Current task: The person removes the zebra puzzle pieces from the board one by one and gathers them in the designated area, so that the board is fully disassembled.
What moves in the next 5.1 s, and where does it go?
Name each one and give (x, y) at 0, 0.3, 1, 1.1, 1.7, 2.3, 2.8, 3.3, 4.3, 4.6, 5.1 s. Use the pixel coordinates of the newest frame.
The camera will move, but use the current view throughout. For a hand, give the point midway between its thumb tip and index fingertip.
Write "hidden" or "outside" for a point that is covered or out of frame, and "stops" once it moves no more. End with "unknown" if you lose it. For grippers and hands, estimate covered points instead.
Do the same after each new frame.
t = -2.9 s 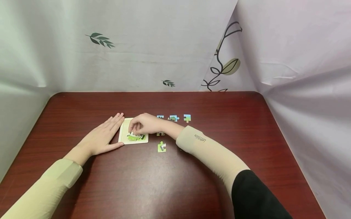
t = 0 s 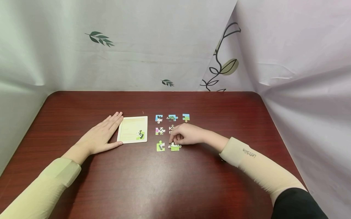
right hand: (170, 143) (170, 144) (162, 141) (160, 140) (148, 135) (140, 132) (136, 135) (135, 136) (134, 135) stops

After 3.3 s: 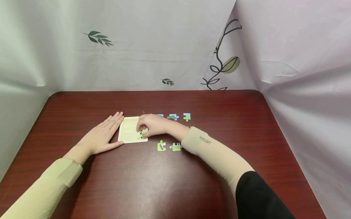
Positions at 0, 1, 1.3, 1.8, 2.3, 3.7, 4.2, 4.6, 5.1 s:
green corner puzzle piece with zebra stripes: (141, 134) (140, 135) (140, 135) (142, 133) (152, 132) (191, 140) (193, 146) stops
right hand: (136, 136) (134, 135) (134, 133) (135, 132) (146, 130) (188, 139) (189, 144) stops

